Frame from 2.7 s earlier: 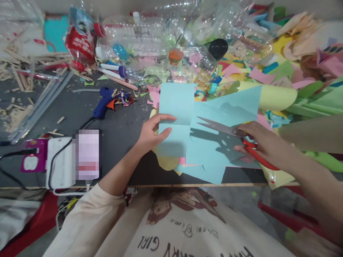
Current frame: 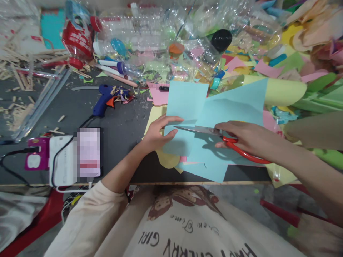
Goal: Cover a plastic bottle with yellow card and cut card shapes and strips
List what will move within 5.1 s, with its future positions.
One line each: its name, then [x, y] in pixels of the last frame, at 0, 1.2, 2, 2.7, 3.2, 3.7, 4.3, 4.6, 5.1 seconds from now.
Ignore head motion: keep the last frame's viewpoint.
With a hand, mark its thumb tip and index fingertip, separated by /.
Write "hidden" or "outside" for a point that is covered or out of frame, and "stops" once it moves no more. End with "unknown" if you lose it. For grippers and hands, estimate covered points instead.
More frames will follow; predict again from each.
scissors with red and yellow handles: [221, 133] [214, 134] [229, 126] [237, 125] stops
light blue card piece: [184, 117] [186, 117] [174, 98] [173, 100] [185, 98] [190, 131] [180, 115] [178, 126] [176, 131]
light blue card piece: hidden hidden [173, 136] [175, 136] [161, 141] stops
left hand: [176, 129]/[182, 122] [177, 130]/[184, 122] [170, 121]/[175, 112] [170, 121]/[175, 112] [166, 119]/[174, 115] [172, 125]/[172, 106] [172, 114]/[164, 116] [176, 121]/[171, 116] [174, 118]/[174, 120]
right hand: [216, 146]/[213, 135] [207, 144]/[208, 136] [230, 131]/[225, 127] [213, 119]/[210, 115] [203, 103]/[193, 102] [196, 108]/[199, 123] [194, 110]/[188, 104] [180, 120]/[181, 116] [180, 118]/[180, 116]

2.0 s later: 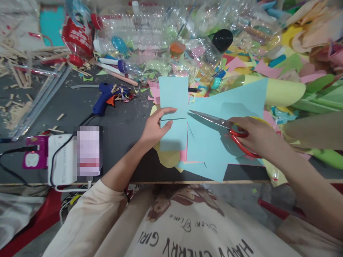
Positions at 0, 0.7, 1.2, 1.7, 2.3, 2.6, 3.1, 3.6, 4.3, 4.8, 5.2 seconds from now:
scissors with red and yellow handles: [229, 126] [237, 124] stops
light blue card piece: [174, 98] [174, 99] [185, 98] [191, 130] [180, 115] [178, 125] [176, 130] stops
light blue card piece: [174, 136] [176, 135] [162, 140] stops
left hand: [171, 121]/[175, 111] [171, 120]/[175, 112] [166, 118]/[174, 115] [173, 124]/[173, 105] [173, 113]/[164, 115] [177, 120]/[171, 115] [174, 117]/[175, 119] [172, 118]/[177, 117] [175, 117]/[179, 117] [179, 118]/[177, 117] [177, 117]/[176, 119]
right hand: [230, 130]/[225, 126] [213, 119]/[210, 114] [204, 103]/[194, 102] [197, 108]/[199, 122] [195, 109]/[189, 104] [180, 119]/[182, 116] [181, 117]/[181, 116] [183, 115]/[176, 116] [179, 118]/[175, 118] [179, 119]/[177, 118] [179, 119]/[178, 119]

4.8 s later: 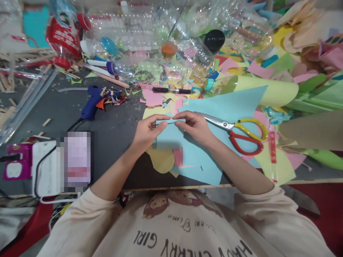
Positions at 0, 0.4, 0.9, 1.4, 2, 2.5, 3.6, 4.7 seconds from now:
right hand: [173, 123]/[171, 122] [173, 122]/[172, 122] [172, 122]/[173, 122] [174, 121]/[175, 123] [170, 126]/[171, 128] [173, 122]/[175, 124] [171, 124]/[171, 126] [171, 125]/[175, 131]

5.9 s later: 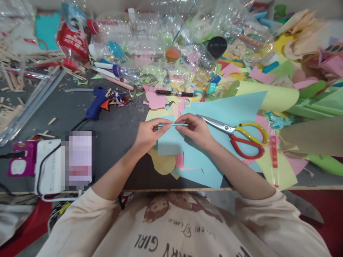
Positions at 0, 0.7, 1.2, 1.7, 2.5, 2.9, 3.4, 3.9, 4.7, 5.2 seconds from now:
left hand: [171, 125]/[173, 125] [170, 122]/[171, 124] [168, 120]/[171, 123] [173, 127]/[175, 128] [173, 127]/[174, 126] [172, 127]/[174, 127] [170, 126]/[169, 130] [170, 123]/[170, 125] [173, 123]/[167, 128] [171, 121]/[165, 127]
right hand: [173, 127]/[175, 126] [174, 125]/[177, 128] [176, 125]/[180, 129] [173, 127]/[177, 133] [173, 126]/[177, 131] [174, 127]/[177, 130] [173, 128]/[177, 130] [175, 125]/[178, 128] stops

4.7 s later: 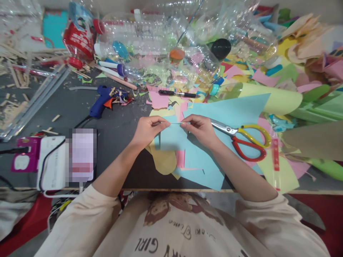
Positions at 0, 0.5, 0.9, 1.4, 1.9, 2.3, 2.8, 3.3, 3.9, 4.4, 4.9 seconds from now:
left hand: [176, 123]/[169, 128] [174, 121]/[168, 127] [173, 120]/[169, 124] [173, 120]/[171, 119] [174, 120]/[171, 119] [174, 122]/[171, 120] [174, 126]/[175, 125] [179, 127]/[177, 128] [177, 126]/[176, 127] [178, 127]/[178, 128] [180, 129]/[176, 130]
right hand: [177, 125]/[180, 128] [178, 123]/[179, 127] [179, 122]/[176, 123] [180, 122]/[177, 120] [181, 122]/[179, 119] [180, 123]/[179, 121] [175, 126]/[179, 132] [174, 128]/[178, 132] [175, 127]/[177, 131] [177, 128]/[180, 134] [176, 131]/[179, 134]

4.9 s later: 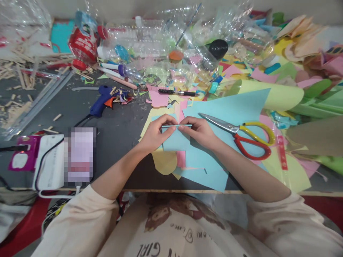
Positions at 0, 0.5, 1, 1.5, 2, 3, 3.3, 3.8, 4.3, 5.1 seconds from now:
light blue card piece: [177, 138] [177, 140] [176, 137] [177, 134] [176, 134] [176, 134] [177, 131] stops
left hand: [180, 125]/[176, 128] [178, 126]/[177, 128] [177, 125]/[175, 125] [176, 123]/[175, 126] [175, 123]/[175, 125] [175, 126]/[171, 123] [173, 122]/[170, 123] [172, 123]/[169, 121] [172, 122]/[171, 121] [175, 122]/[174, 122]
right hand: [175, 127]/[178, 131] [175, 128]/[177, 132] [176, 125]/[179, 131] [176, 124]/[178, 128] [177, 123]/[179, 128] [175, 125]/[179, 130] [177, 124]/[182, 126] [180, 121]/[182, 127] [178, 123]/[182, 125] [177, 124]/[180, 127]

